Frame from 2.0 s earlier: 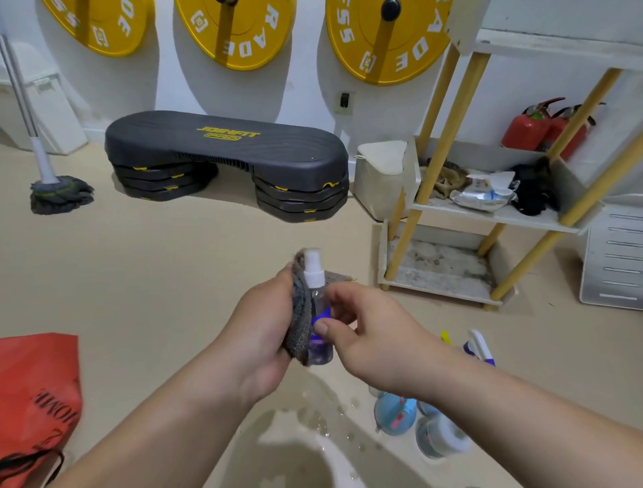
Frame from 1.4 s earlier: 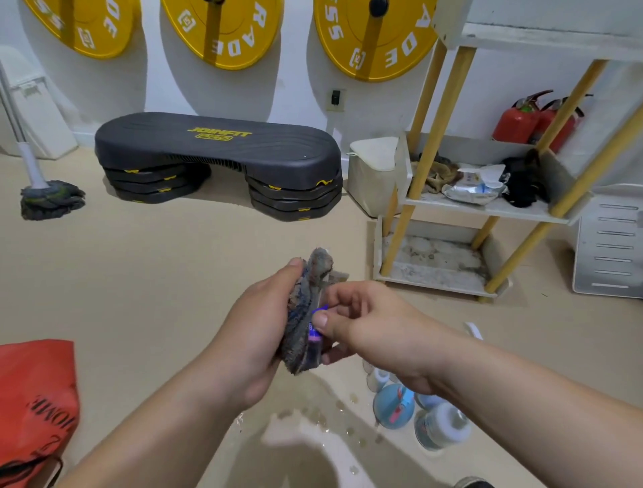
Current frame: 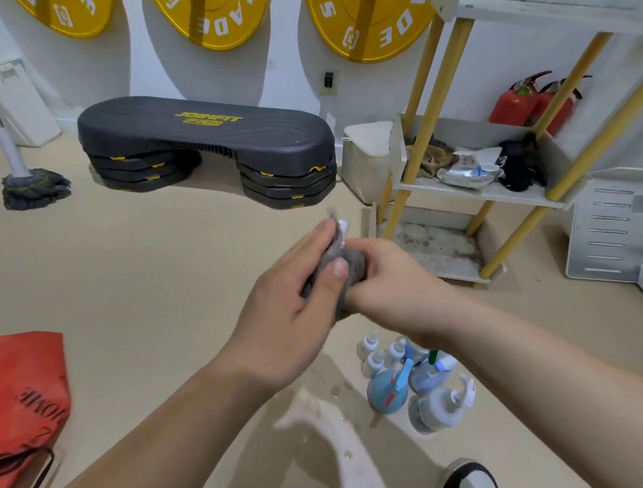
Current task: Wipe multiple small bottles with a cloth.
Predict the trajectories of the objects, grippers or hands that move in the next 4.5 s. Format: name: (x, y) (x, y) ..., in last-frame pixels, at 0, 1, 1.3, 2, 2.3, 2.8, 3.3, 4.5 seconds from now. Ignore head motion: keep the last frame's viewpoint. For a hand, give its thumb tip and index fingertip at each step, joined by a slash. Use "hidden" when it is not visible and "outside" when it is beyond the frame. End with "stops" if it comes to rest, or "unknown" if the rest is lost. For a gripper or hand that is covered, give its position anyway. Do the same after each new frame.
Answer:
gray striped cloth: (342, 274) (306, 339) (313, 343) (331, 328) (311, 347) (313, 340) (321, 330) (315, 271)
small clear spray bottle with purple label: (340, 252) (324, 289) (333, 298) (341, 308) (327, 305) (331, 297) (334, 286) (337, 329)
left hand: (330, 254)/(332, 218) (315, 253)/(349, 279) (325, 262)/(350, 286) (341, 276)/(355, 285) (338, 272)/(362, 292) (340, 269)/(369, 290) (331, 259)/(362, 280) (326, 256)/(340, 255)
right hand: (334, 295)/(326, 282) (339, 250)/(343, 265) (341, 254)/(348, 264) (338, 250)/(351, 268) (339, 260)/(334, 265) (339, 252)/(337, 261) (340, 247)/(346, 262) (337, 286)/(332, 288)

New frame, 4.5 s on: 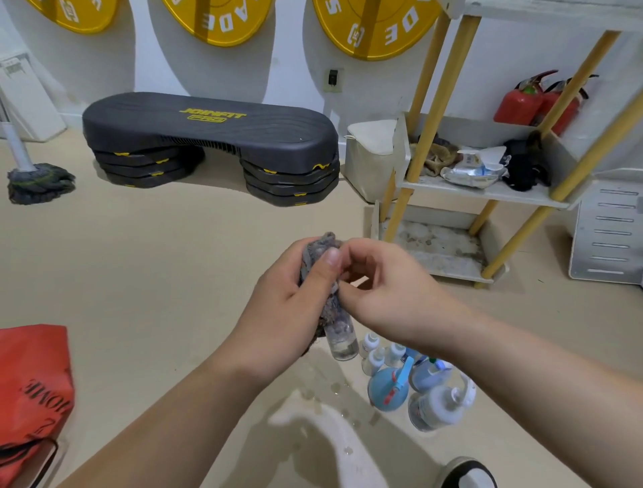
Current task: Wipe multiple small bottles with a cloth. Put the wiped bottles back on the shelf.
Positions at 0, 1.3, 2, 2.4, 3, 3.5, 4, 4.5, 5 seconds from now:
gray striped cloth: (318, 267) (326, 282) (288, 362) (313, 448) (343, 438) (343, 430) (333, 434) (333, 379) (308, 363)
small clear spray bottle with purple label: (340, 324) (349, 329) (397, 388) (394, 432) (401, 435) stops
left hand: (329, 251)/(344, 250) (340, 284)/(339, 292) (306, 304)/(297, 327) (330, 421)/(318, 414) (367, 434)/(330, 432) (334, 422)/(326, 422) (360, 469)/(356, 467) (342, 422)/(346, 406) (306, 414)/(324, 392)
right hand: (340, 282)/(335, 283) (331, 307)/(336, 312) (377, 359)/(390, 364) (400, 426)/(408, 424) (398, 445)/(408, 463) (357, 446)/(357, 461) (373, 394)/(370, 409) (366, 466)/(362, 468) (312, 407)/(309, 416)

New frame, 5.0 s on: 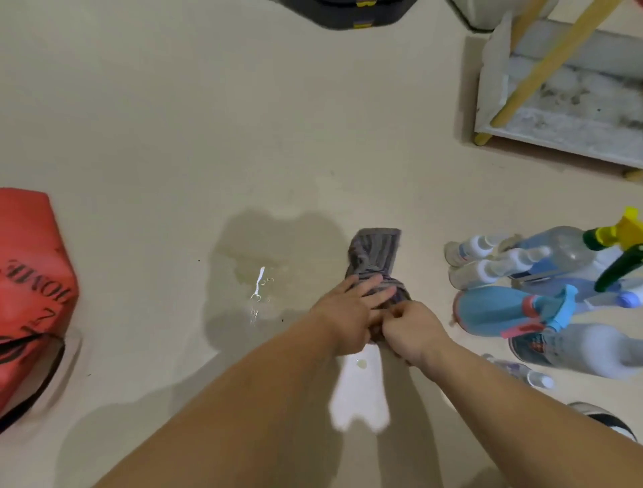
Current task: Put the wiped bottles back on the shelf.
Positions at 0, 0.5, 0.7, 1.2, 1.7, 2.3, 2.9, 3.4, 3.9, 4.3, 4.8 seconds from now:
gray striped cloth: (375, 266) (241, 279) (351, 313) (282, 305) (395, 295) outside outside outside hidden hidden hidden
left hand: (373, 328)/(395, 303) (281, 301)/(264, 271) (362, 384)/(373, 347) (328, 348)/(317, 322) (395, 277)/(401, 287) unknown
right hand: (388, 327)/(384, 337) (357, 316)/(351, 327) (385, 312)/(381, 310) (384, 326)/(376, 334) (421, 264)/(420, 295) unknown

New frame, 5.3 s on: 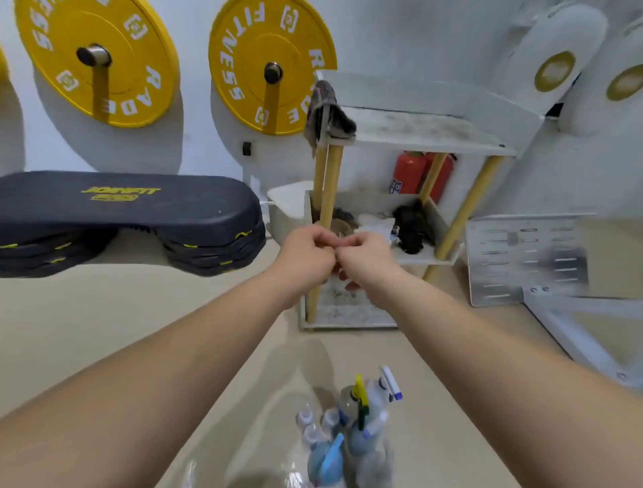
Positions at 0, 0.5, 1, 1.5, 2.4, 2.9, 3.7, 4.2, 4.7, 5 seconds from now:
turquoise spray bottle with pink trigger: (325, 462) (325, 462) (338, 460) (348, 485) (373, 487) (375, 473) (344, 466) (343, 426) (373, 187) (388, 114)
clear spray bottle with yellow-green trigger: (353, 402) (353, 402) (353, 402) (357, 407) (366, 408) (373, 409) (374, 425) (379, 379) (461, 126) outside
white spray bottle with dark blue nozzle: (381, 390) (381, 390) (381, 390) (381, 390) (392, 398) (399, 410) (402, 409) (399, 380) (484, 137) outside
pale blue spray bottle with white trigger: (366, 435) (366, 435) (366, 435) (373, 442) (387, 457) (390, 464) (391, 459) (392, 456) (475, 235) (528, 9)
white spray bottle with teal label: (374, 468) (374, 468) (375, 479) (401, 455) (406, 466) (413, 468) (413, 468) (416, 432) (517, 221) (585, 27)
left hand: (325, 253)/(340, 249) (323, 466)/(325, 460) (336, 466)/(338, 448) (369, 422)/(361, 404) (404, 421)/(390, 398) (396, 428)/(388, 408) (406, 464)/(388, 405) (400, 398)/(391, 380) (535, 95)/(512, 85) outside
right hand: (337, 257)/(335, 253) (398, 415)/(408, 422) (392, 460)/(395, 447) (396, 418)/(396, 416) (395, 404)/(402, 423) (397, 419)/(401, 435) (400, 418)/(401, 434) (401, 384)/(407, 402) (497, 129)/(517, 148) outside

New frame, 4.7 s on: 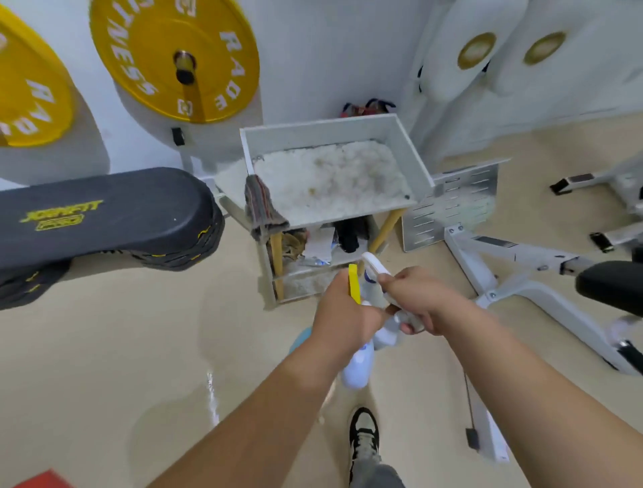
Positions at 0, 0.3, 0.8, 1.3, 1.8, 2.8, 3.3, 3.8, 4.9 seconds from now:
small clear spray bottle with purple label: (320, 418) (320, 418) (320, 418) (320, 418) (320, 418) (320, 418) (319, 413) (318, 408) (312, 351)
turquoise spray bottle with pink trigger: (301, 340) (305, 276) (311, 175) (300, 184) (293, 187) (284, 172) stops
clear spray bottle with yellow-green trigger: (354, 286) (370, 173) (307, 91) (279, 121) stops
white spray bottle with dark blue nozzle: (372, 277) (395, 182) (343, 87) (313, 105) (333, 102) stops
pale blue spray bottle with white trigger: (358, 364) (374, 282) (337, 150) (315, 158) stops
white spray bottle with teal label: (388, 330) (409, 270) (364, 148) (340, 154) (348, 147) stops
small white pump bottle: (289, 369) (289, 369) (289, 369) (289, 369) (289, 369) (289, 369) (289, 369) (289, 369) (301, 352)
left hand: (382, 315)/(375, 293) (407, 196)/(405, 170) (344, 83)/(331, 65) (321, 105)/(288, 82) (316, 105)/(290, 94) (274, 403)/(283, 390) (297, 392)/(302, 375) (294, 389)/(300, 379) (299, 354)/(298, 358)
right hand: (378, 276)/(387, 295) (412, 172)/(412, 199) (359, 62)/(360, 83) (326, 76)/(326, 92) (349, 72)/(357, 77) (315, 377)/(314, 382) (319, 423)/(319, 408) (312, 409)/(313, 407) (311, 350)/(308, 352)

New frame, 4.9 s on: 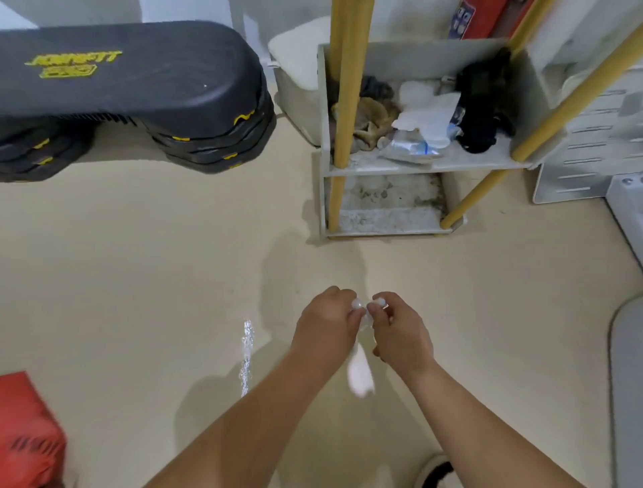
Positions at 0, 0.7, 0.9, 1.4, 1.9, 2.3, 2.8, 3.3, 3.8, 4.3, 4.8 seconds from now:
small clear spray bottle with purple label: (378, 307) hidden hidden outside outside outside hidden hidden hidden hidden hidden
small white pump bottle: (357, 305) hidden hidden outside outside outside hidden hidden hidden hidden hidden
small white nozzle bottle: (368, 318) hidden hidden outside outside outside outside stops

